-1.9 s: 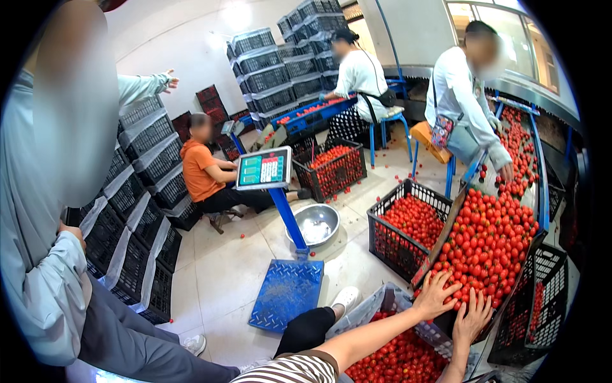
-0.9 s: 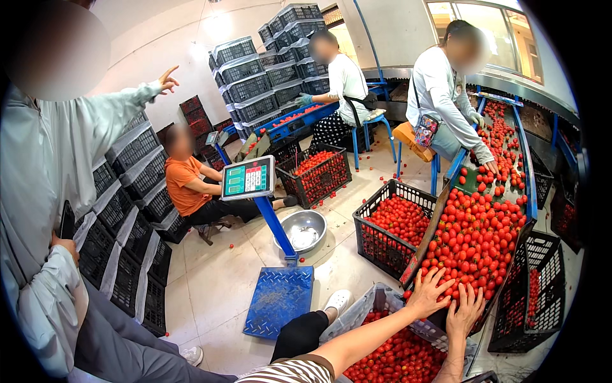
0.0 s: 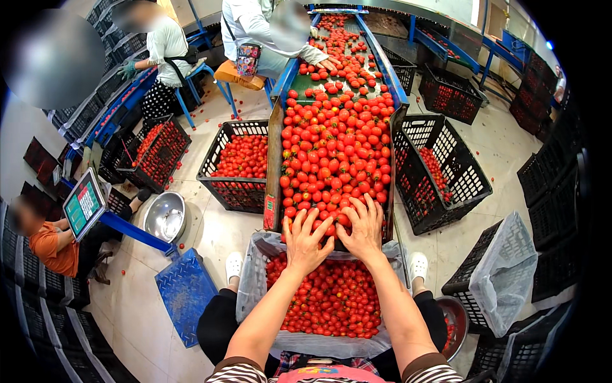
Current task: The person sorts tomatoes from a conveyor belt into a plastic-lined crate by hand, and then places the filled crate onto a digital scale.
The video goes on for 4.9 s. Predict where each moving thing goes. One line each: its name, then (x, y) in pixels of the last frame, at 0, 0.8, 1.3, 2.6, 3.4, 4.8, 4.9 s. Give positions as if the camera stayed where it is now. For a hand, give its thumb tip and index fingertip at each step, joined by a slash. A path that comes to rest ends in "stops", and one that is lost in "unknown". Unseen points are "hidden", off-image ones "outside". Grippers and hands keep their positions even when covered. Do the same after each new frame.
pile of red cherry tomatoes: (337, 163) (329, 156) (336, 159) (330, 162) (329, 174) (332, 186) (334, 187)
red cherry tomato: hidden hidden (291, 194) (226, 116) hidden hidden hidden
left hand: (330, 238)/(330, 218) (303, 211)/(295, 201) (296, 203)/(296, 193) (210, 139)/(238, 133) (370, 326)/(367, 309) (327, 210)/(317, 187) (328, 217)/(320, 193)
right hand: (341, 224)/(345, 209) (314, 232)/(312, 210) (321, 234)/(320, 215) (322, 231)/(320, 215) (323, 233)/(320, 215) (334, 217)/(347, 196) (333, 220)/(344, 197)

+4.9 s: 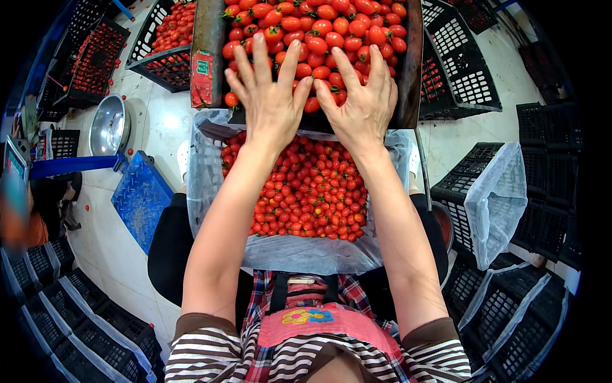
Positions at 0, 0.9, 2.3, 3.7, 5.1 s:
pile of red cherry tomatoes: (318, 38) outside (315, 0) outside outside
left hand: (307, 80)/(296, 45) (158, 115)/(159, 106) (290, 105)/(280, 84) (317, 47)/(297, 44) (283, 79)/(280, 58)
right hand: (316, 86)/(334, 53) (305, 90)/(322, 64) (322, 91)/(340, 64) (284, 112)/(288, 81) (301, 102)/(303, 72)

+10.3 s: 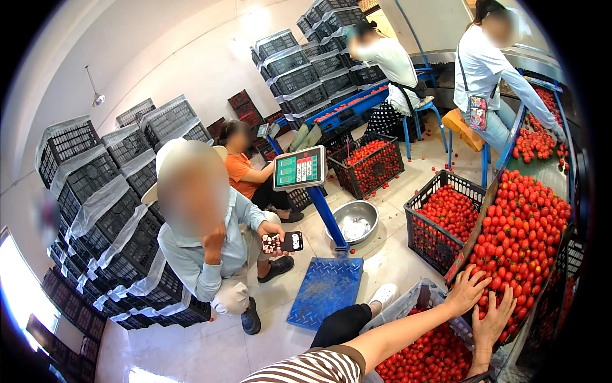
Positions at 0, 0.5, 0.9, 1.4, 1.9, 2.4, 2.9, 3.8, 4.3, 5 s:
pile of red cherry tomatoes: (517, 241) (519, 247) (517, 247) (515, 246) (519, 251) (518, 251) (512, 257) (516, 250) (521, 238) (520, 242)
left hand: (480, 289)/(488, 275) (474, 297)/(484, 281) (474, 296)/(480, 279) (487, 266)/(490, 248) (480, 282)/(488, 271) (480, 301)/(488, 280) (465, 298)/(474, 288) (470, 309)/(475, 299) (489, 298)/(497, 275) (483, 305)/(491, 287)
right hand: (483, 306)/(496, 293) (488, 305)/(508, 291) (485, 308)/(508, 292) (470, 311)/(484, 293) (467, 310)/(477, 295) (482, 316)/(504, 299) (489, 308)/(506, 293) (486, 309)/(498, 298) (493, 303)/(512, 288) (493, 307)/(509, 294)

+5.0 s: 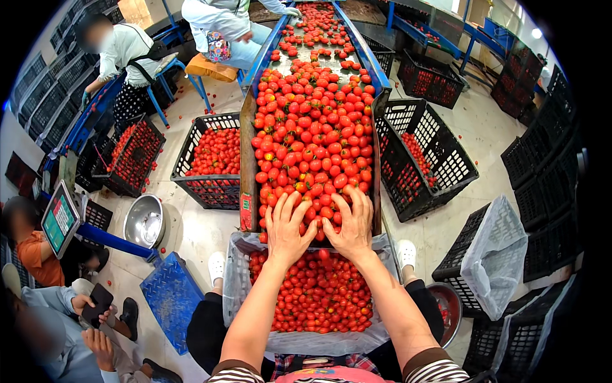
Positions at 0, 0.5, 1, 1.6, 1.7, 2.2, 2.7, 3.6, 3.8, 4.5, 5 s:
left hand: (312, 222)/(307, 202) (307, 219)/(304, 208) (315, 200)/(314, 190) (322, 191)/(319, 183) (318, 192)/(315, 186) (300, 198)/(297, 186) (277, 158)/(268, 154) (304, 205)/(296, 190) (302, 215)/(296, 199) (285, 186)/(280, 177) (337, 176)/(335, 160)
right hand: (326, 218)/(334, 197) (318, 228)/(325, 204) (317, 232)/(323, 207) (329, 225)/(331, 199) (326, 226)/(329, 200) (316, 232)/(314, 208) (320, 234)/(321, 211) (316, 232)/(321, 210) (316, 229)/(327, 201) (310, 237)/(308, 214) (309, 233)/(316, 206)

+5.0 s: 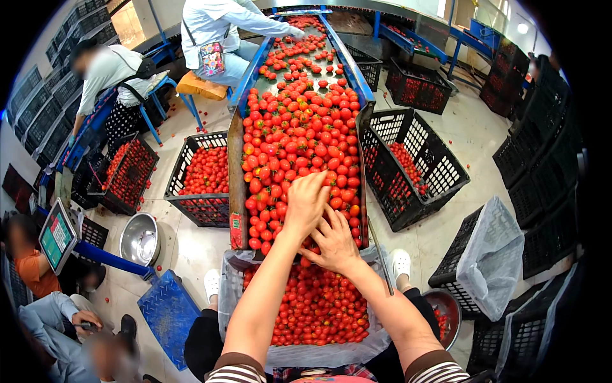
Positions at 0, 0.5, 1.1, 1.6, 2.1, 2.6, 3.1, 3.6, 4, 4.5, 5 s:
orange-red cherry tomato: hidden hidden hidden hidden hidden hidden hidden (249, 212) (188, 135) hidden hidden
left hand: (328, 192)/(325, 177) (298, 229)/(292, 221) (299, 226)/(292, 214) (303, 227)/(298, 214) (306, 224)/(298, 205) (315, 206)/(311, 186) (299, 214)/(293, 203) (257, 223)/(259, 218) (269, 186)/(267, 171) (264, 179)/(258, 175) (296, 181)/(287, 159)
right hand: (302, 248)/(308, 222) (310, 242)/(319, 219) (305, 240)/(312, 217) (314, 229)/(326, 206) (310, 235)/(318, 210) (315, 232)/(324, 211) (308, 239)/(311, 213) (303, 239)/(306, 213) (304, 241)/(306, 215) (300, 241)/(304, 210) (313, 225)/(328, 198)

